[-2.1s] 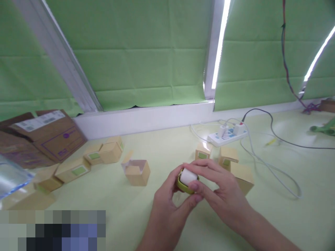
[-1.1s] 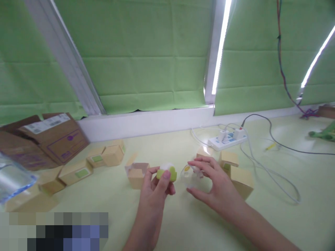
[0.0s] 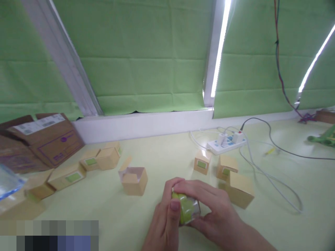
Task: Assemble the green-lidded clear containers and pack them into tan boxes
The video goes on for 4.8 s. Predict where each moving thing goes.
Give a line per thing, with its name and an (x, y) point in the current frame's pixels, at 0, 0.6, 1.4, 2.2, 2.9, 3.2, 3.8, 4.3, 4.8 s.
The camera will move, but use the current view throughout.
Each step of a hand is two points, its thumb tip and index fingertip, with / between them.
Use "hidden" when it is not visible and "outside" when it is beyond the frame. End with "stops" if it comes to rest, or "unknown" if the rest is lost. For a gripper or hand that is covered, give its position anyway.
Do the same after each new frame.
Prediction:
green lid with yellow loop: (182, 208) (180, 199) (183, 189) (186, 184) (190, 187) (189, 184) (195, 180) (192, 176) (191, 180)
clear container: (193, 210) (193, 201) (192, 192) (194, 189) (189, 200) (188, 197) (191, 195) (194, 188) (195, 191)
small tan box with green label: (135, 181) (135, 181) (127, 175) (166, 175) (168, 185) (169, 188) (175, 192) (194, 210) (185, 202)
left hand: (177, 195)/(182, 185) (187, 195)/(177, 174) (138, 172)/(125, 162) (155, 182)/(156, 174) (157, 178)/(159, 173) (167, 179)/(159, 175) (181, 194)/(178, 184) (191, 205)/(184, 189) (186, 204)/(183, 190)
right hand: (179, 214)/(174, 192) (181, 208)/(171, 187) (186, 204)/(180, 182) (184, 200)/(183, 177) (183, 194)/(188, 185) (182, 193)/(188, 181) (188, 192)/(189, 174) (188, 187)/(188, 168) (182, 198)/(193, 174)

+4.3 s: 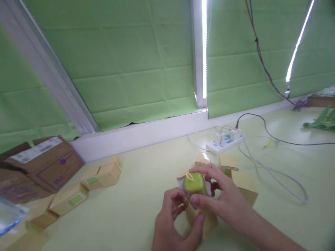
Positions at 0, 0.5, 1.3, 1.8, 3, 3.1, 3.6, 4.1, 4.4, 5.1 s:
green lid with yellow loop: (195, 183) (194, 188) (185, 198) hidden hidden hidden hidden hidden hidden hidden
small tan box with green label: (202, 220) (192, 211) (190, 215) (192, 218) (192, 219) (193, 220) (194, 217) (174, 195) (167, 187) (165, 181)
small tan box with green label: (203, 160) (203, 160) (203, 160) (203, 160) (203, 160) (203, 160) (203, 160) (203, 160) (201, 168) (184, 215)
left hand: (197, 214)/(188, 199) (192, 214)/(187, 200) (183, 200)/(174, 196) (186, 201)/(181, 193) (180, 200)/(183, 203) (181, 202)/(183, 206) (187, 204)/(190, 206) unknown
right hand: (191, 196)/(189, 176) (187, 209)/(195, 181) (189, 197)/(186, 186) (190, 202)/(187, 177) (188, 208)/(185, 193) (189, 207)/(186, 195) (191, 198)/(190, 200) (195, 197)/(187, 193) (206, 170)/(197, 160) (190, 200)/(181, 186)

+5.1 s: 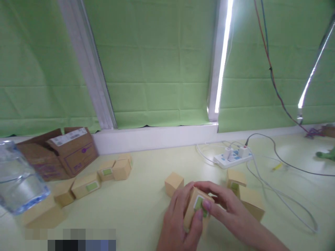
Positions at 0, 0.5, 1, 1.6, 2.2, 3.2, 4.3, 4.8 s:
small tan box with green label: (197, 210) (196, 216) (200, 223) (188, 209) (197, 216) (197, 218) (198, 207) (185, 195)
left hand: (196, 208)/(195, 186) (200, 205)/(197, 200) (205, 213)/(203, 214) (182, 185)/(188, 185) (187, 192)/(195, 194) (191, 205)/(195, 199) (203, 220)/(196, 192) (185, 190)/(181, 184)
right hand: (202, 199)/(193, 186) (205, 208)/(198, 199) (211, 222)/(193, 200) (207, 197)/(194, 193) (210, 185)/(200, 195) (204, 203)/(199, 213) (212, 194)/(208, 198) (231, 176)/(227, 179)

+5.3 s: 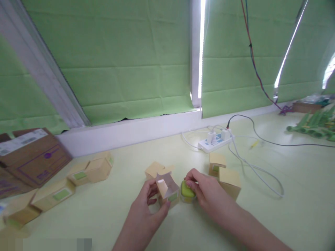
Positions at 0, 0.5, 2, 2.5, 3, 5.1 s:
small tan box with green label: (168, 190) (155, 185) stops
green lid with yellow loop: (188, 188) (186, 184) (182, 190) hidden hidden (176, 202)
clear container: (187, 198) (182, 192) (185, 232) stops
left hand: (169, 197)/(163, 181) (169, 200)/(160, 185) (175, 204)/(181, 191) (174, 206)/(179, 193) (176, 204)/(180, 191) (170, 208)/(175, 208)
right hand: (189, 181)/(189, 189) (188, 178)/(190, 186) (179, 196)/(171, 187) (179, 195)/(168, 188) (180, 198)/(170, 190) (172, 229)/(166, 193)

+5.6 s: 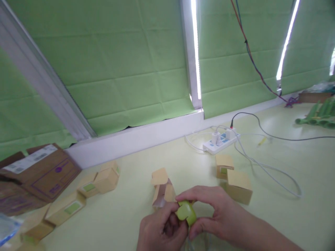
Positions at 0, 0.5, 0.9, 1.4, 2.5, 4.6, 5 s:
small tan box with green label: (164, 195) (164, 195) (164, 195) (164, 195) (162, 202) (171, 198) (184, 176)
green lid with yellow loop: (186, 212) (187, 212) (189, 205) (190, 213) (194, 193) (213, 220) (213, 220)
small yellow loop piece: hidden hidden hidden (197, 207) (181, 200) stops
left hand: (182, 221)/(186, 221) (182, 219)/(188, 218) (179, 214)/(184, 215) (183, 224)/(189, 224) (163, 198)/(160, 190) (153, 194)/(182, 189) (172, 195)/(180, 203)
right hand: (186, 243)/(175, 203) (185, 244)/(175, 203) (187, 228)/(180, 195) (189, 249)/(179, 207) (195, 200)/(187, 183) (187, 218)/(183, 176) (198, 181)/(186, 172)

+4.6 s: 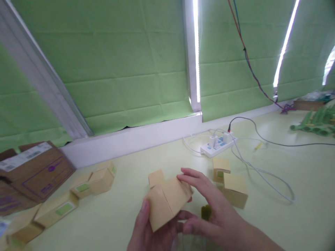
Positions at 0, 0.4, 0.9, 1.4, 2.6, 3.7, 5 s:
small tan box with green label: (156, 178) (156, 178) (156, 178) (156, 178) (146, 190) (172, 213) (160, 207)
small tan box with green label: (167, 202) (181, 179) (176, 196) (184, 178) (188, 176) stops
left hand: (150, 196)/(179, 192) (168, 198)/(176, 207) (176, 204)/(161, 179) (163, 196)/(156, 185) (140, 192)/(147, 182) (187, 221)/(173, 195) (177, 227)/(164, 194)
right hand: (182, 222)/(180, 179) (195, 184)/(183, 175) (194, 184)/(188, 209) (192, 189)/(199, 158) (200, 198)/(191, 177) (189, 214)/(176, 192) (198, 194)/(185, 199)

